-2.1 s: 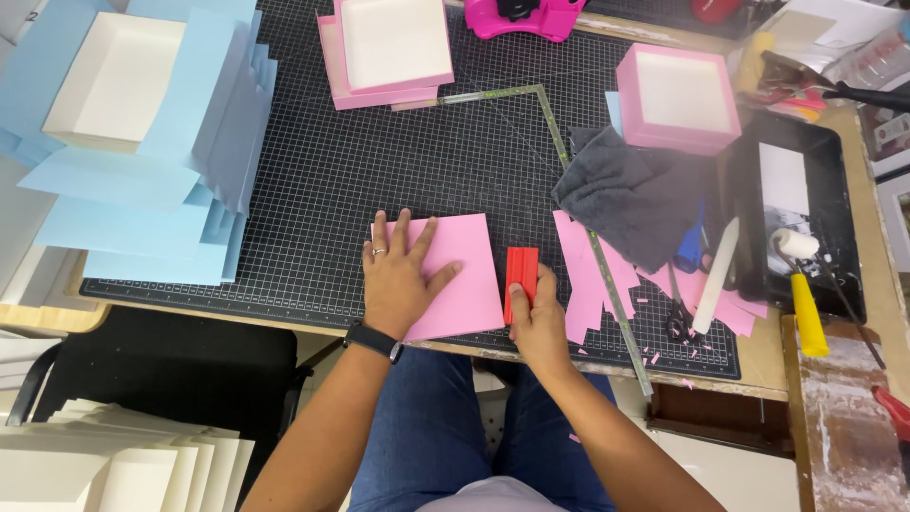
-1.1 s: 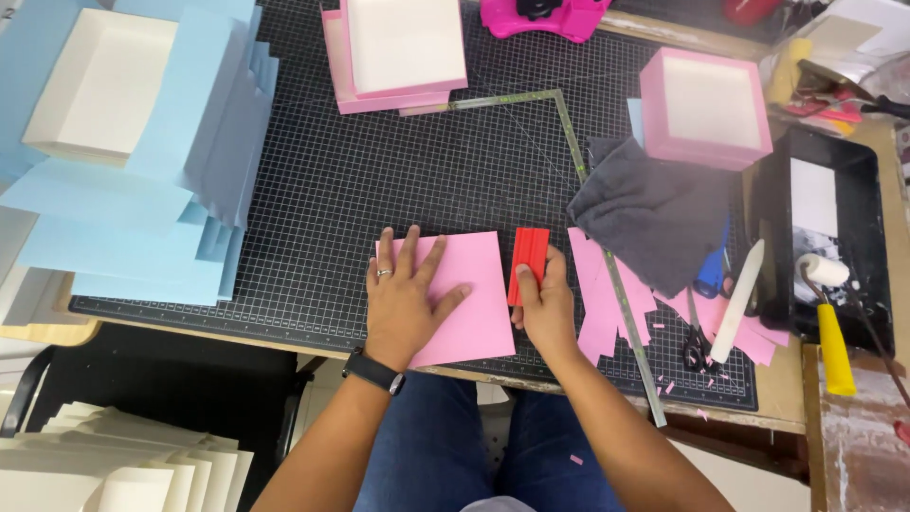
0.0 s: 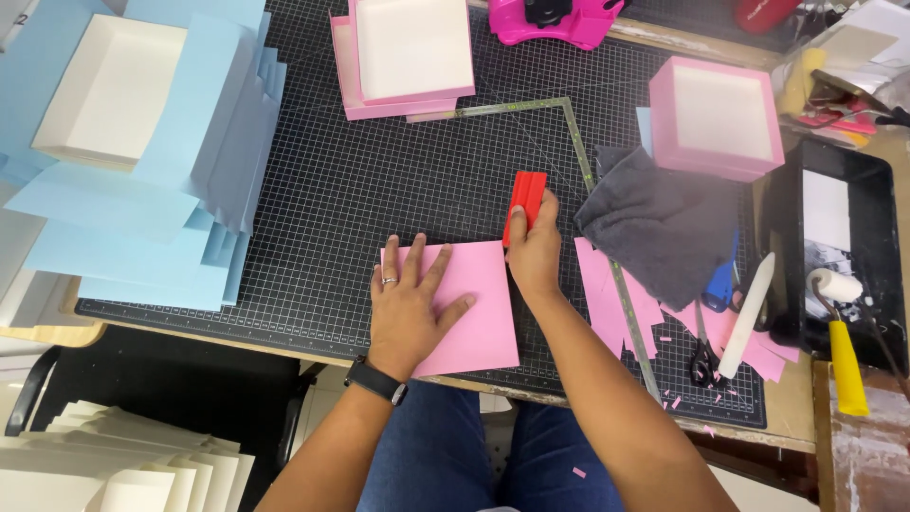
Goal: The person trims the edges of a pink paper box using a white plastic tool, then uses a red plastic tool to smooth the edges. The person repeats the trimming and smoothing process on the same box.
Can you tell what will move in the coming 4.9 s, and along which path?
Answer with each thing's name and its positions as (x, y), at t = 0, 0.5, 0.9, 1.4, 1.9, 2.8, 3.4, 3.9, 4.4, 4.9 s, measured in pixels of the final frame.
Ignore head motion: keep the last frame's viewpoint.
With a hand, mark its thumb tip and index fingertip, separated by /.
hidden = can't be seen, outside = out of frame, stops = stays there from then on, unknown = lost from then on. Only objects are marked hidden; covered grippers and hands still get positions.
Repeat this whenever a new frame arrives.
red plastic squeegee: (525, 208) (532, 254) (530, 244) (526, 203) (512, 236) (494, 257) (562, 358) (539, 326) stops
left hand: (473, 301)/(448, 249) (472, 300)/(449, 248) (473, 300)/(448, 249) (474, 300)/(451, 249) (470, 300)/(451, 249) (465, 282)/(461, 247) (464, 273)/(460, 241) stops
right hand: (522, 208)/(533, 193) (526, 255)/(536, 241) (524, 246)/(534, 231) (521, 204)/(533, 189) (523, 253)/(514, 235) (513, 266)/(497, 252) (561, 371)/(555, 353) (523, 329)/(537, 315) stops

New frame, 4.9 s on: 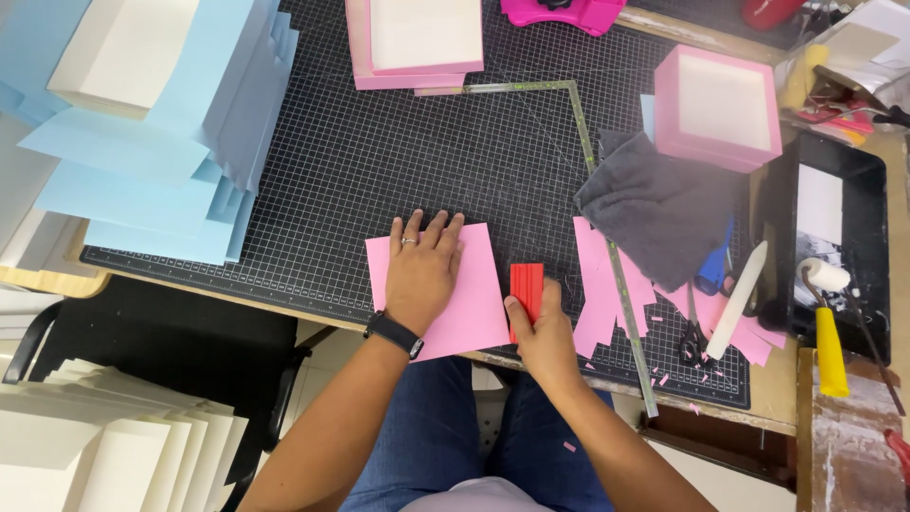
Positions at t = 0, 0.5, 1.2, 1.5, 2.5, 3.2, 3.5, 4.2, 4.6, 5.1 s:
red plastic squeegee: (526, 299) (514, 236) (523, 275) (517, 251) (515, 227) (510, 207) (511, 199) (515, 218) (510, 208) (508, 198)
right hand: (512, 300)/(529, 289) (500, 238)/(519, 228) (505, 277)/(522, 268) (502, 251)/(521, 244) (497, 229)/(516, 223) (494, 207)/(512, 200) (494, 198)/(512, 193) (498, 219)/(517, 213) (492, 207)/(512, 200) (492, 199)/(513, 191)

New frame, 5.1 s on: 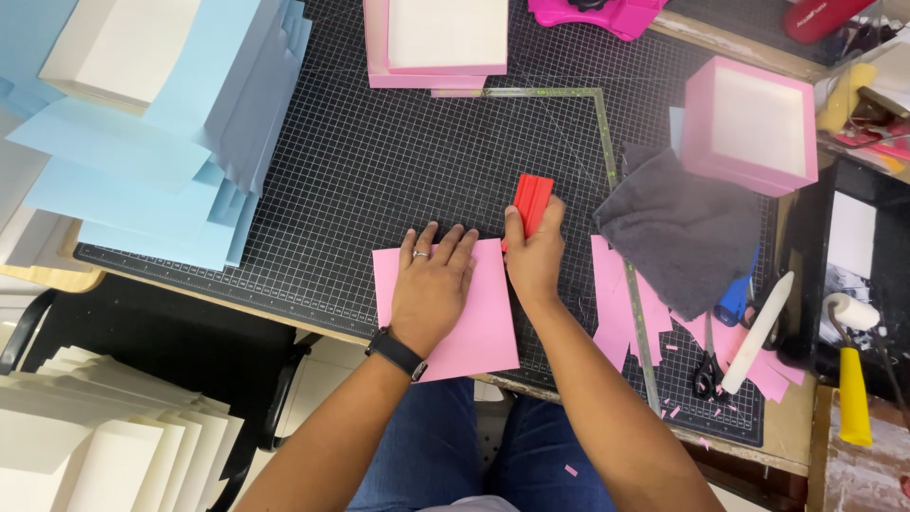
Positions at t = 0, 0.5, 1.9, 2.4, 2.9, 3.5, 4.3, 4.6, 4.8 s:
pink paper-covered box lid: (445, 309) (446, 310) (471, 317) stops
red plastic squeegee: (529, 208) (529, 189) (568, 271) (526, 361) (573, 349) (566, 342) (569, 284) (572, 283) (568, 314)
left hand: (472, 262)/(474, 232) (473, 263)/(474, 233) (492, 286)/(497, 250) (496, 269)/(499, 236) stops
right hand: (513, 208)/(534, 200) (512, 191)/(532, 182) (566, 284)/(572, 267) (557, 378)/(536, 347) (552, 342)/(562, 345) (556, 337)/(561, 345) (561, 277)/(568, 282) (565, 279)/(571, 283) (560, 311)/(568, 314)

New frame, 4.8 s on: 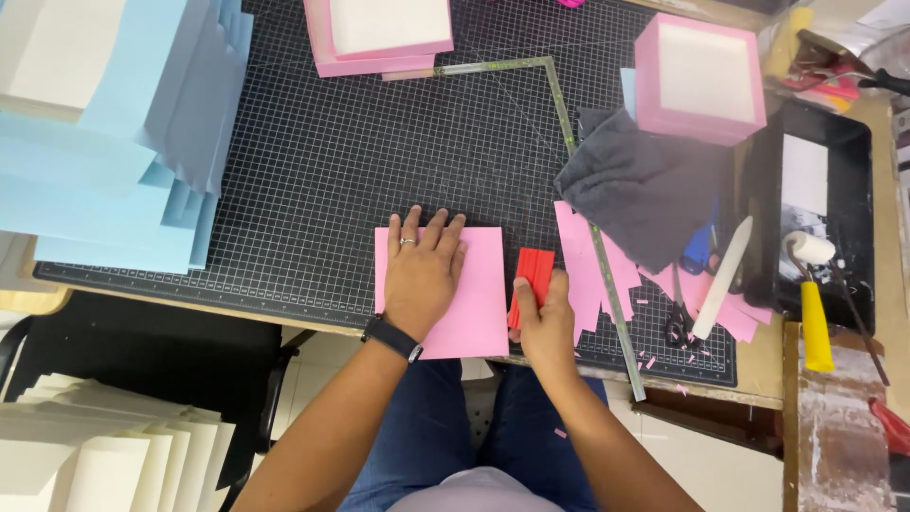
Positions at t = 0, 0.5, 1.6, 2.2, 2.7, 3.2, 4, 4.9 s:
red plastic squeegee: (530, 284) (529, 282) (529, 252) (535, 259) (532, 245) (525, 242) (555, 285) (538, 248)
right hand: (522, 282)/(531, 285) (518, 279)/(530, 282) (520, 250)/(530, 254) (527, 256)/(534, 261) (521, 243)/(531, 246) (517, 246)/(531, 239) (534, 288)/(552, 274) (521, 249)/(539, 244)

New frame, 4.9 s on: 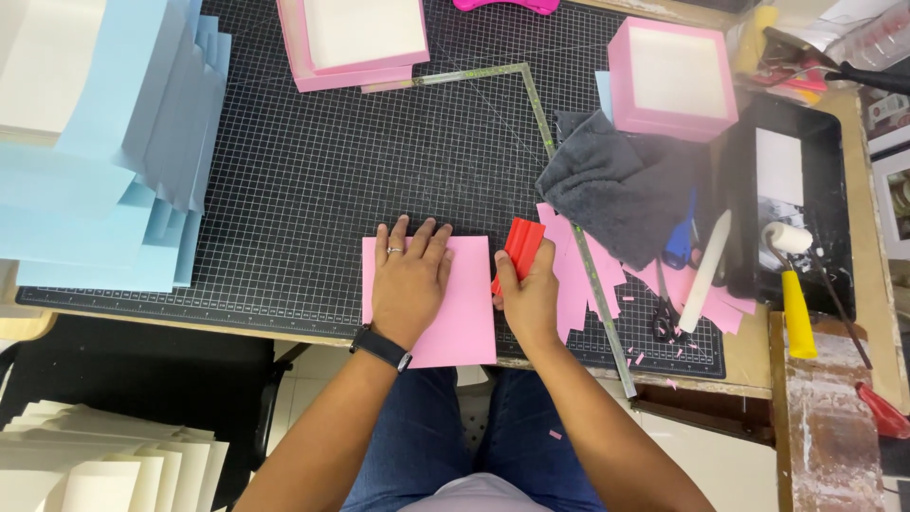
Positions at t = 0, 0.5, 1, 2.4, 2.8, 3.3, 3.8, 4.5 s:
red plastic squeegee: (519, 253) (516, 218) (474, 221) (558, 308) (525, 298) (518, 278) (523, 293) (517, 270)
left hand: (448, 253)/(447, 229) (448, 253)/(447, 229) (465, 354)/(475, 268) (446, 253)/(439, 216) stops
right hand: (502, 255)/(520, 249) (500, 221)/(523, 214) (472, 232)/(478, 213) (539, 320)/(554, 294) (505, 298)/(516, 291) (499, 286)/(515, 272) (504, 298)/(517, 290) (500, 277)/(516, 268)

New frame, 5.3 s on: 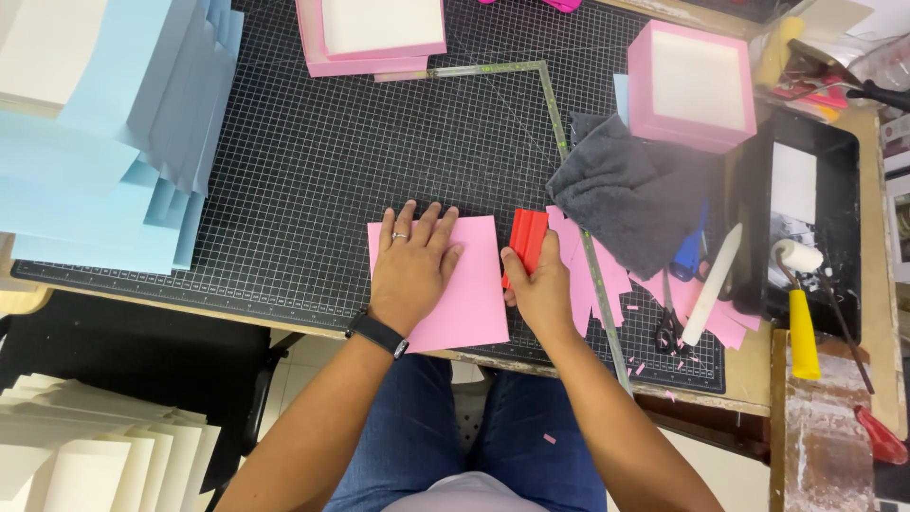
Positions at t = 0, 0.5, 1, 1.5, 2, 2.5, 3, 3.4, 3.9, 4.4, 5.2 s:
pink paper-covered box lid: (438, 283) (437, 283) (436, 285) (435, 286) (439, 286) (441, 288) (442, 297) (445, 291) (440, 296) (439, 291) (437, 313)
red plastic squeegee: (525, 245) (519, 206) (516, 188) (515, 179) (539, 247) (556, 250) stops
white bone folder: (712, 284) (712, 284) (712, 284) (712, 284) (712, 284) (712, 284) (714, 276) (655, 255) (526, 223) (463, 203) (500, 246)
left hand: (459, 247)/(453, 211) (459, 247)/(453, 211) (457, 248)/(451, 211) (456, 250)/(452, 214) (460, 251)/(456, 213) (441, 258)/(446, 221) (490, 386)/(507, 342) (471, 353)/(475, 305) (469, 360)/(471, 307) (415, 357)/(437, 313) (437, 322)/(427, 274)
right hand: (505, 251)/(523, 242) (501, 213)/(518, 204) (496, 194)/(514, 185) (497, 184)/(515, 175) (523, 249)/(534, 244) (612, 305)/(620, 304) (693, 305)/(723, 302) (655, 318)/(665, 293) (560, 265)/(544, 228) (494, 237)/(479, 209) (531, 290)/(512, 252)

